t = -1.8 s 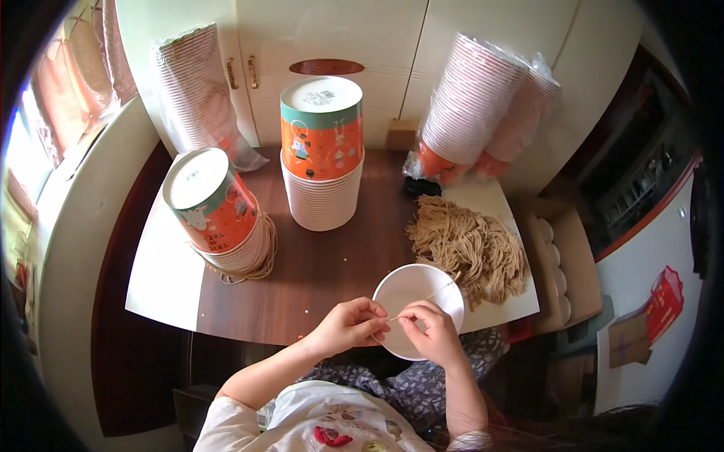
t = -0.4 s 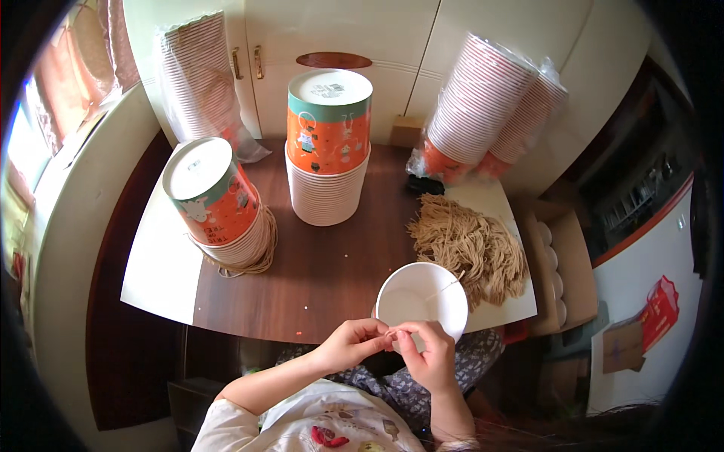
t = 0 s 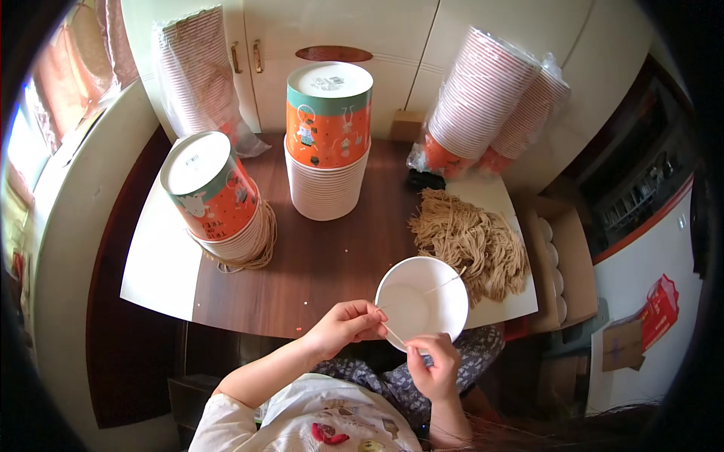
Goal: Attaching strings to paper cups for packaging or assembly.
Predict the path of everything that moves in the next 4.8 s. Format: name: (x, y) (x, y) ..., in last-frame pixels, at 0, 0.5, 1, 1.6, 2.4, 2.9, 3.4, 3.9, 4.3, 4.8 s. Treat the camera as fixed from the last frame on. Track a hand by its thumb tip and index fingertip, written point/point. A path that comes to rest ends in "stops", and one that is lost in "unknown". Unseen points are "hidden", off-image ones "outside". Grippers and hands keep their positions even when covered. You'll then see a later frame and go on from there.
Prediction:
piece of tan twine: (387, 307) (398, 310) (398, 317) (400, 311) (402, 310) stops
left hand: (376, 314)/(383, 319) (379, 326)/(382, 326) (378, 327)/(373, 315) (375, 335)/(374, 322) (368, 321)/(368, 316) (378, 327)/(371, 325) (375, 323)/(370, 318) stops
right hand: (409, 346)/(410, 344) (387, 344)/(391, 336) (383, 328)/(387, 319) (387, 323)/(395, 315) (388, 325)/(396, 315) (388, 326)/(396, 316) (390, 324)/(394, 323) (390, 325)/(392, 321) (390, 329)/(392, 323) (389, 332)/(392, 323)

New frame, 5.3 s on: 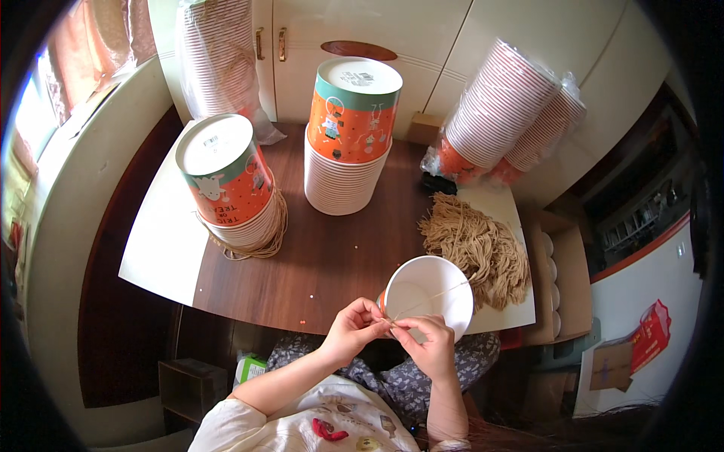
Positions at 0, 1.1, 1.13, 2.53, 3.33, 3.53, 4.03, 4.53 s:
left hand: (385, 323)/(377, 317) (394, 326)/(394, 324) (393, 326)/(394, 323) (389, 321)/(391, 320) (388, 318)/(388, 315) stops
right hand: (396, 329)/(401, 322) (407, 320)/(408, 319) (407, 320)/(408, 318) (404, 315)/(403, 315) (404, 314)/(405, 310) (395, 325)/(401, 311) (392, 326)/(395, 319) (399, 327)/(404, 316)

